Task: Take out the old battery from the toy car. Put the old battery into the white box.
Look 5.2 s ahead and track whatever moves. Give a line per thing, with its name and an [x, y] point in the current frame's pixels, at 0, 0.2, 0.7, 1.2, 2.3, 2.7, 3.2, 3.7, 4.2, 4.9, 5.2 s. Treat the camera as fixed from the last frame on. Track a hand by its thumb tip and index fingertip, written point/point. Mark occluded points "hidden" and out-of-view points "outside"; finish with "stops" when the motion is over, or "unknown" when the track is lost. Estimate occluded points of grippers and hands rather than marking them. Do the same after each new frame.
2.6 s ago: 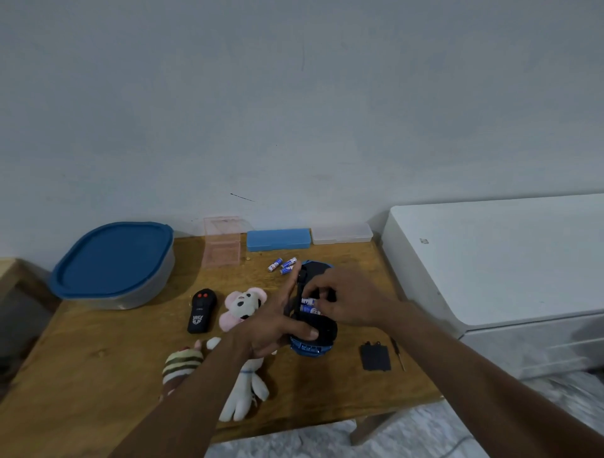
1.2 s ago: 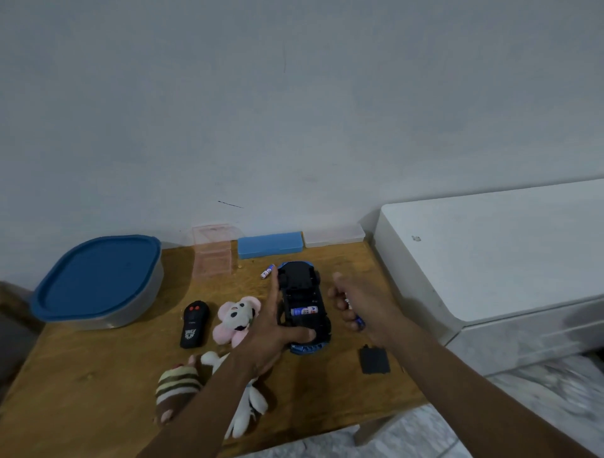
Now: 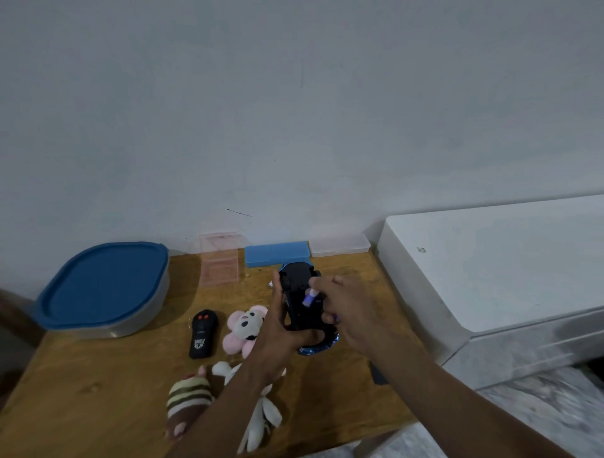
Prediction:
blue and black toy car: [306, 308] [299, 313] [288, 329] [318, 352] [305, 359] [297, 363] stops
bunch of blue and white batteries: [311, 297] [341, 305] [343, 339] [372, 349] [402, 319] [407, 297] hidden hidden hidden [380, 254] [380, 254]
translucent white box: [339, 246] [339, 246] [339, 246] [339, 246] [339, 246] [339, 246] [341, 244] [338, 248] [353, 248] [348, 251] [347, 250]
left hand: [320, 334]/[280, 269] [310, 342]/[269, 276] [294, 364]/[264, 290] [331, 376]/[314, 320] [322, 342]/[302, 326] [351, 279]/[340, 260] [343, 253]/[340, 229] [341, 251]/[339, 234] [357, 249]/[352, 237] [350, 253]/[349, 243] [352, 251]/[347, 244]
right hand: [312, 282]/[311, 290] [327, 273]/[335, 288] [331, 294]/[328, 315] [356, 313]/[355, 328] [380, 297]/[382, 307] [386, 267]/[384, 270] [367, 253]/[370, 245] [363, 249]/[364, 249] [365, 249]/[368, 250] [363, 249]/[365, 244] [363, 249]/[364, 244]

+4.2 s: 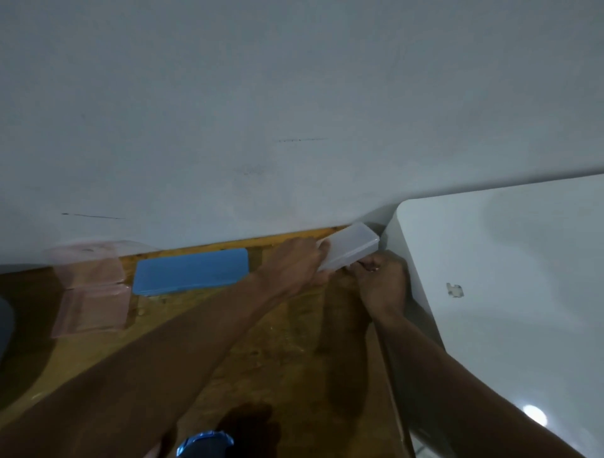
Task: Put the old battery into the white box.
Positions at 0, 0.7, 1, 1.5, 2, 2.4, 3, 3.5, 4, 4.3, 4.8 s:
bunch of blue and white batteries: hidden [377, 273] [377, 273] [375, 277] [363, 274] [351, 271] [301, 266] hidden hidden hidden hidden
translucent white box: [332, 253] [323, 257] [320, 258] [313, 258] [306, 266] [301, 265] [299, 269] [311, 262] [305, 264] [308, 255] [307, 253]
left hand: [335, 265]/[332, 233] [321, 273]/[325, 244] [322, 275]/[322, 246] [316, 273]/[336, 247] [307, 251]/[296, 249] [302, 231]/[312, 223] [304, 237]/[310, 236] [310, 269]/[320, 252] [266, 295]/[277, 261] [266, 286]/[277, 255] [259, 300]/[272, 274]
right hand: [352, 260]/[356, 263] [345, 265]/[354, 247] [346, 265]/[353, 247] [345, 268]/[355, 254] [344, 276]/[360, 254] [342, 249]/[347, 251] [324, 256]/[314, 245] [346, 257]/[343, 240] [352, 266]/[347, 250] [355, 255]/[355, 242] [352, 249]/[351, 238]

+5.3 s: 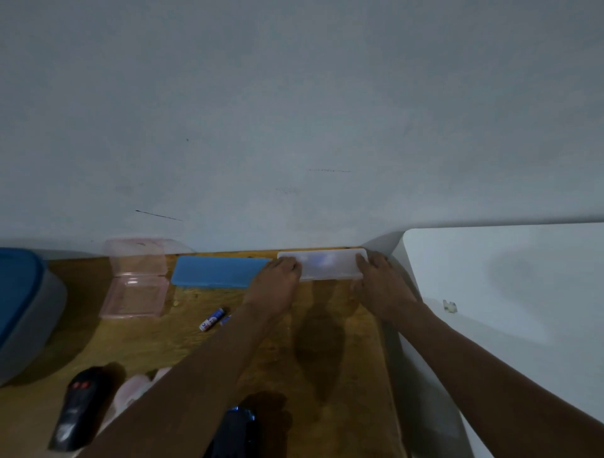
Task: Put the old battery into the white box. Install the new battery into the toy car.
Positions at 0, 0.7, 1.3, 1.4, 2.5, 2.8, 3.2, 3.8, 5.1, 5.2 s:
blue and black toy car: [236, 437] [236, 437] [242, 456] [235, 449] [188, 358] [190, 358] [188, 367] [186, 394] [212, 391] [212, 393]
bunch of blue and white batteries: [216, 319] [216, 319] [216, 319] [216, 319] [223, 321] [231, 315] [221, 325] [254, 420] outside outside
left hand: [286, 277]/[301, 250] outside/[204, 437] outside/[198, 451] outside/[178, 437] [142, 394]/[135, 318] [146, 386]/[138, 308] [143, 400]/[133, 316] outside/[125, 367] outside/[124, 368] outside/[115, 372]
right hand: [353, 280]/[358, 254] [273, 449]/[278, 417] outside/[245, 440] outside/[225, 445] [224, 328]/[216, 305] [216, 332]/[225, 318] [216, 322]/[226, 310] [229, 396]/[237, 372] [249, 425]/outside [244, 444]/outside

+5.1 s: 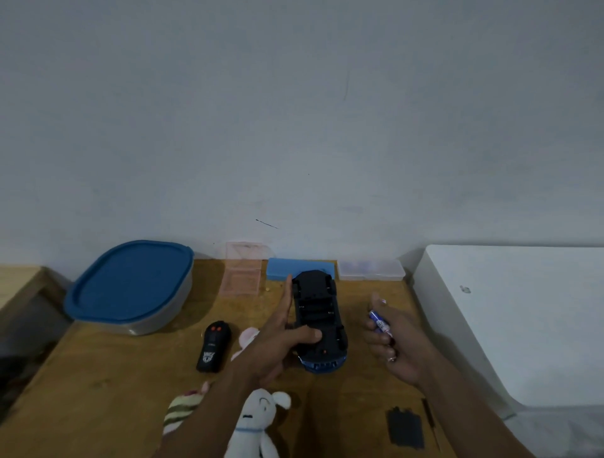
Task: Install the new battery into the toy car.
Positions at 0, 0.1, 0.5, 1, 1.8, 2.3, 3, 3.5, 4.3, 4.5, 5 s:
blue and black toy car: [319, 319] [318, 321] [316, 345] [316, 344] [320, 354] [317, 357] [319, 358] [317, 356] [319, 350] [320, 353] [332, 357]
bunch of blue and white batteries: [381, 325] [382, 330] [370, 345] [371, 353] [364, 341] [356, 335] [346, 336] [326, 339] [320, 335] [321, 338] [330, 339]
left hand: [322, 340]/[295, 276] [320, 342]/[293, 276] [315, 365]/[295, 294] [315, 365]/[296, 291] [319, 376]/[300, 299] [317, 377]/[297, 300] [320, 377]/[300, 301] [315, 376]/[299, 304] [319, 372]/[301, 299] [322, 376]/[303, 297] [331, 382]/[313, 302]
right hand: [367, 297]/[370, 319] [365, 304]/[372, 321] [358, 320]/[354, 338] [355, 326]/[340, 315] [349, 341]/[338, 332] [336, 338]/[337, 331] [336, 336]/[330, 325] [325, 331]/[324, 331] [328, 334]/[333, 334] [326, 340]/[340, 333] [323, 332]/[348, 335]

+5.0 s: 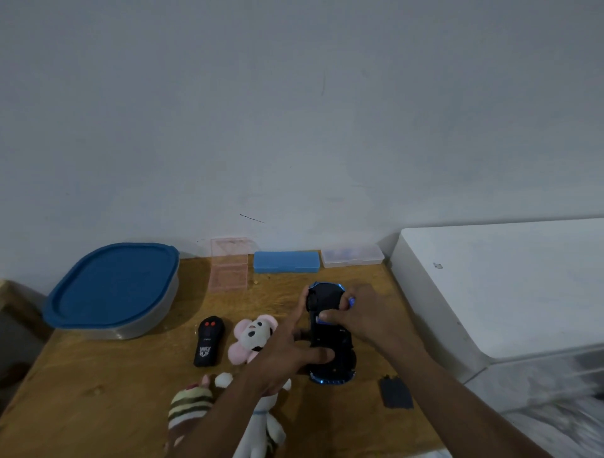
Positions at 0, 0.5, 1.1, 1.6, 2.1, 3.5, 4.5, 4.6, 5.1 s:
blue and black toy car: [330, 333] [325, 334] [325, 332] [331, 334] [329, 335] [323, 328] stops
left hand: [332, 356]/[308, 286] [327, 356]/[306, 290] [325, 354]/[307, 291] [329, 357]/[314, 294] [328, 357]/[314, 293] [326, 351]/[302, 292] [322, 356]/[296, 288] stops
right hand: [320, 312]/[343, 312] [329, 304]/[335, 314] [337, 290]/[328, 293] [336, 296]/[331, 294] [321, 318]/[316, 315] [332, 308]/[337, 287] [330, 315]/[324, 307] [327, 318]/[320, 310] [324, 332]/[337, 312]

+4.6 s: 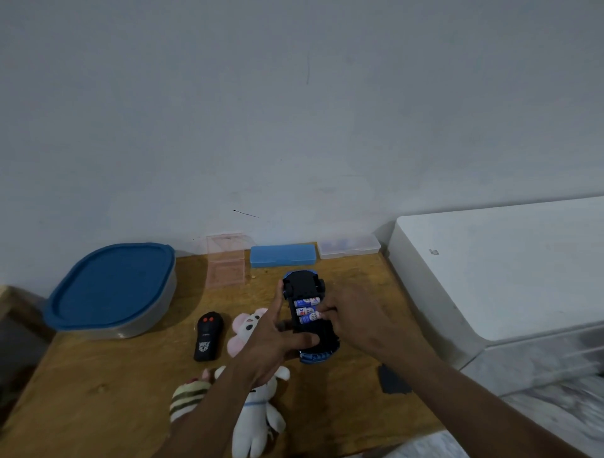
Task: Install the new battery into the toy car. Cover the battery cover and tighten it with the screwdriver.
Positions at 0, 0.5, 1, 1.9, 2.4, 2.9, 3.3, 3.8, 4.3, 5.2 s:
blue and black toy car: [310, 315] [312, 318] [316, 331] [365, 367] [369, 382] [364, 368] [360, 345] [351, 337] [352, 333] [358, 339]
bunch of blue and white batteries: [309, 310] [311, 316] [316, 329] [365, 365] [369, 380] [362, 365] [359, 343] hidden hidden hidden
black battery cover: [393, 380] [393, 380] [393, 380] [393, 380] [394, 376] [399, 363] [375, 325] [353, 332] [354, 328] [359, 335]
left hand: [315, 347]/[288, 282] [316, 351]/[288, 279] [318, 365]/[293, 292] [372, 401]/[345, 328] [381, 417]/[343, 348] [371, 400]/[342, 334] [363, 374]/[341, 309] [351, 367]/[332, 301] [353, 364]/[332, 298] [358, 369]/[340, 300]
right hand: [320, 308]/[314, 300] [318, 323]/[330, 302] [319, 326]/[336, 312] [402, 354]/[398, 345] [398, 386]/[401, 365] [410, 356]/[412, 357] [389, 318]/[389, 313] [367, 321]/[365, 317] [370, 318]/[367, 315] [373, 325]/[373, 323]

